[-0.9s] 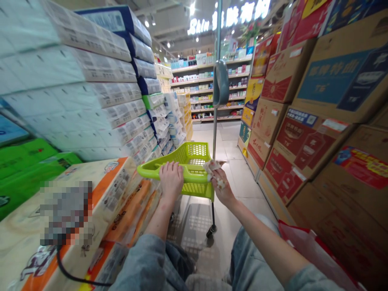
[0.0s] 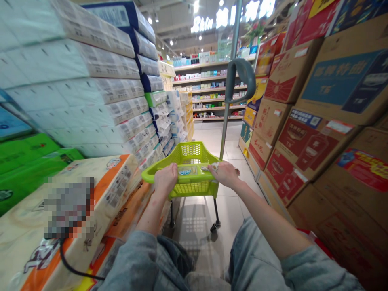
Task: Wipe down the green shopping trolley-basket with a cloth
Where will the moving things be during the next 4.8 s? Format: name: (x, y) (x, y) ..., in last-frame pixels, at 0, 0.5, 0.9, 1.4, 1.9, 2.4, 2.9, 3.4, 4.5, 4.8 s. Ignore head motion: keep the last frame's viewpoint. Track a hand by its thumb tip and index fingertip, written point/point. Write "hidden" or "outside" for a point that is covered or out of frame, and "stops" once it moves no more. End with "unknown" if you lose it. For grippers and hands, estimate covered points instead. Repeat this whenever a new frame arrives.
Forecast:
patterned cloth: (217, 168) (215, 171) (216, 166) (212, 166) (197, 165) (198, 172) (206, 171) (206, 164) (224, 166) (231, 162)
left hand: (175, 165)/(175, 168) (177, 166)/(176, 170) (175, 167)/(174, 168) (170, 168)/(168, 178) (170, 167)/(168, 176) (169, 167)/(167, 176) (170, 167)/(167, 176) (178, 167)/(175, 176) (184, 167)/(180, 177) (184, 167)/(180, 177)
right hand: (208, 166)/(215, 172) (193, 164)/(202, 172) (196, 162)/(204, 169) (190, 164)/(194, 169) (172, 167)/(175, 170) (185, 190)/(186, 166) (198, 178)/(196, 175) (188, 169)/(188, 164) (217, 160)/(221, 166) (229, 158)/(227, 164)

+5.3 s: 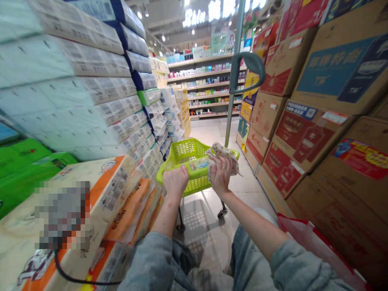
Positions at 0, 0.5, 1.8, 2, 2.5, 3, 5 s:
patterned cloth: (223, 158) (224, 159) (212, 156) (213, 159) (216, 156) (220, 154) hidden
left hand: (183, 166)/(180, 175) (192, 168)/(189, 176) (184, 166)/(187, 165) (183, 166)/(186, 164) (192, 169)/(189, 170) (204, 177)/(204, 180) (186, 176)/(185, 187)
right hand: (216, 165)/(214, 158) (217, 149)/(218, 157) (192, 165)/(196, 170) (194, 167)/(193, 171) (214, 156)/(211, 151) (218, 153)/(215, 148) unknown

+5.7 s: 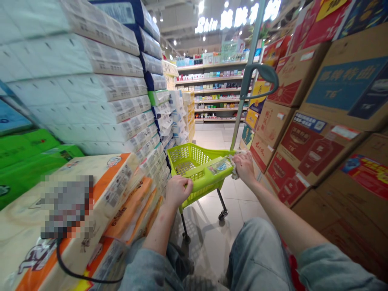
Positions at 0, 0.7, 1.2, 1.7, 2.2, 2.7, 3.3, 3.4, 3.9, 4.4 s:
patterned cloth: (237, 165) (225, 165) (221, 168) (218, 174) (217, 170) (223, 172) (226, 168) stops
left hand: (190, 179)/(188, 191) (203, 180)/(200, 190) (199, 180)/(201, 185) unknown
right hand: (236, 157)/(230, 160) (206, 164)/(211, 170) (207, 175)/(203, 178) (194, 175)/(204, 181) (203, 178)/(200, 185) (219, 177)/(208, 173) (217, 187)/(213, 178) (215, 187)/(213, 178) (209, 187)/(210, 181) (224, 185)/(212, 179)

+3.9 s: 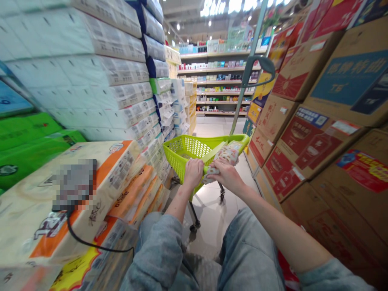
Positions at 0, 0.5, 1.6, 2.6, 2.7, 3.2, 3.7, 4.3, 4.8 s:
patterned cloth: (225, 157) (227, 158) (229, 155) (231, 154) (231, 156) (234, 163) (239, 157) (243, 158) (245, 162)
left hand: (201, 163)/(204, 168) (203, 162)/(205, 167) (203, 162)/(205, 168) (215, 166)/(217, 167) (217, 168)/(218, 166) (207, 168)/(207, 164) (210, 172)/(209, 171) (221, 178)/(218, 174) (220, 174)/(217, 170)
right hand: (208, 174)/(209, 169) (223, 173)/(212, 167) (228, 161)/(219, 158) (232, 149)/(228, 145) (233, 153)/(227, 149) (236, 171)/(228, 166) (246, 159)/(239, 151) (243, 145)/(242, 140) (252, 166)/(246, 156)

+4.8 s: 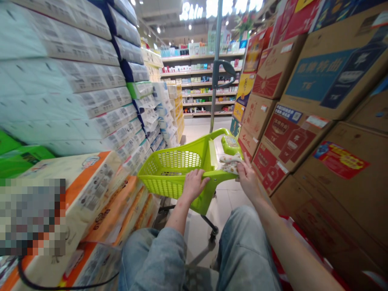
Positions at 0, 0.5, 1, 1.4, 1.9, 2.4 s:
patterned cloth: (231, 163) (224, 165) (227, 157) (229, 154) (225, 161) (235, 156)
left hand: (208, 178)/(205, 174) (208, 176)/(206, 171) (206, 177)/(206, 172) (207, 178)/(208, 169) (209, 179)/(208, 171) (220, 181)/(220, 169)
right hand: (238, 167)/(231, 158) (219, 175)/(217, 163) (237, 164)/(233, 152) (236, 153)/(230, 150) (232, 161)/(229, 159) (241, 154)/(238, 153)

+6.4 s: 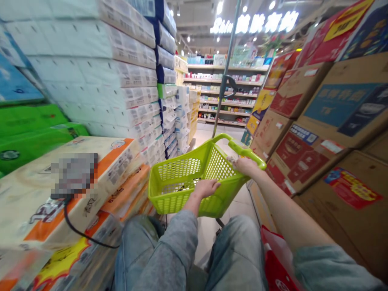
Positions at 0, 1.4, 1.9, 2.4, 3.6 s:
green shopping trolley: (194, 179) (198, 176) (196, 173) (195, 170) (193, 172)
patterned cloth: hidden (259, 162) (234, 180) (223, 186) (210, 175)
left hand: (219, 184)/(216, 186) (218, 178)/(216, 182) (200, 181)/(199, 186) (196, 185)/(193, 191) (185, 187)/(183, 195)

